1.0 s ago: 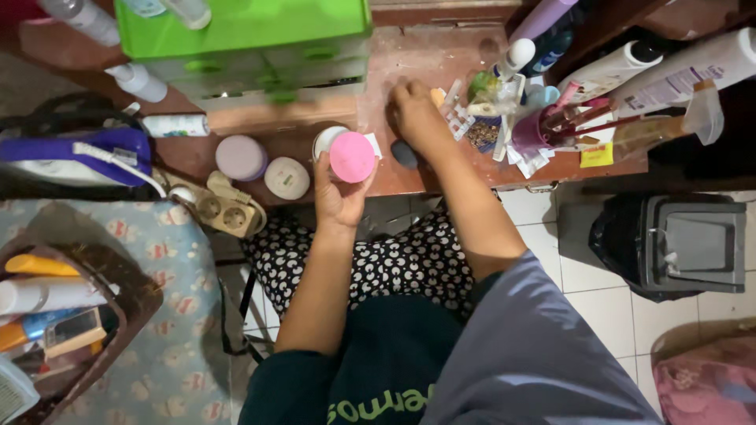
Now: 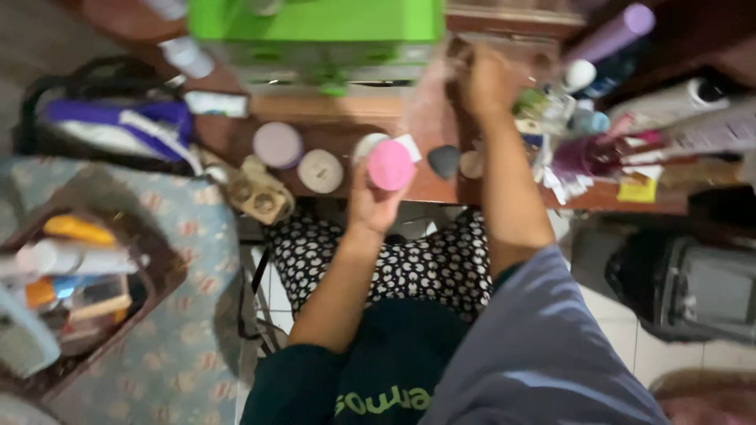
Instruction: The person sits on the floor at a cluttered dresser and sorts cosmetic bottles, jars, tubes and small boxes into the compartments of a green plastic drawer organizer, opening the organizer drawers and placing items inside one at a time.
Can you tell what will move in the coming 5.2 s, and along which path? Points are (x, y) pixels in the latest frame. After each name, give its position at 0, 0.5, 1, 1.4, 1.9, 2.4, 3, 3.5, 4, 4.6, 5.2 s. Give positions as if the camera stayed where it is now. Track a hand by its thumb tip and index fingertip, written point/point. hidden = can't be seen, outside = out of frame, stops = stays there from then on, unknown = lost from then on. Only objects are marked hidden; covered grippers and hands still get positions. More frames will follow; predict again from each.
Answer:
pink-lidded and white cosmetic jars: (386, 163) (387, 154) (387, 145) (389, 147) (391, 150) (365, 157) (373, 162) (372, 162) (355, 164) stops
small clear drawer with green handle: (380, 54) (380, 54) (393, 41) (381, 65) stops
left hand: (361, 160)/(379, 146) (373, 133)/(380, 112) (368, 138)/(382, 126) (367, 145)/(387, 132) (367, 147)/(382, 133) (337, 155)/(358, 139) (348, 161)/(367, 149) (348, 160)/(369, 147) (338, 160)/(364, 144) (341, 152)/(366, 132) (339, 154)/(361, 138)
right hand: (461, 65)/(466, 53) (321, 142)/(319, 133) (386, 74)/(407, 37) (410, 80)/(424, 62) (457, 32)/(453, 32) (403, 93)/(404, 79) (450, 49)/(455, 47) (404, 102)/(401, 77) (377, 90)/(380, 64) (375, 111)/(378, 101) (371, 83)/(368, 62)

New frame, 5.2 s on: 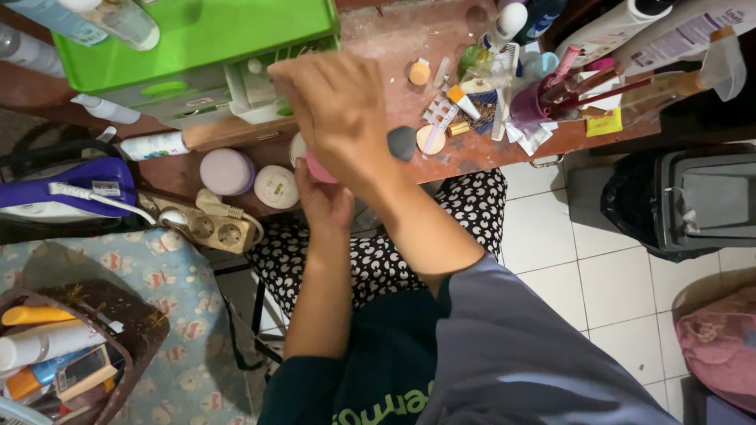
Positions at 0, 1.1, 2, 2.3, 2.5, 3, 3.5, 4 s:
pink-lidded and white cosmetic jars: (315, 163) (323, 157) (336, 152) (346, 143) (334, 134) (286, 160) (263, 173) (269, 170)
wide clear drawer with green handle: (207, 114) (207, 114) (207, 114) (207, 114) (207, 114) (207, 114) (250, 107) (267, 105)
clear plastic packet with cream-colored contents: (482, 83) (482, 83) (466, 81) (461, 81) (372, 121) (335, 131) (273, 107) (309, 177)
left hand: (297, 162)/(316, 140) (295, 164)/(313, 141) (309, 160)/(325, 141) (317, 150)/(337, 127) (303, 147)/(323, 120) (258, 177)/(275, 147) (235, 190)/(250, 159) (241, 188)/(257, 157)
right hand: (286, 90)/(273, 70) (345, 90)/(348, 43) (489, 74)/(485, 58) (467, 81)/(467, 65) (381, 138)/(384, 122) (329, 131)/(326, 113) (281, 87)/(274, 79) (312, 159)/(313, 132)

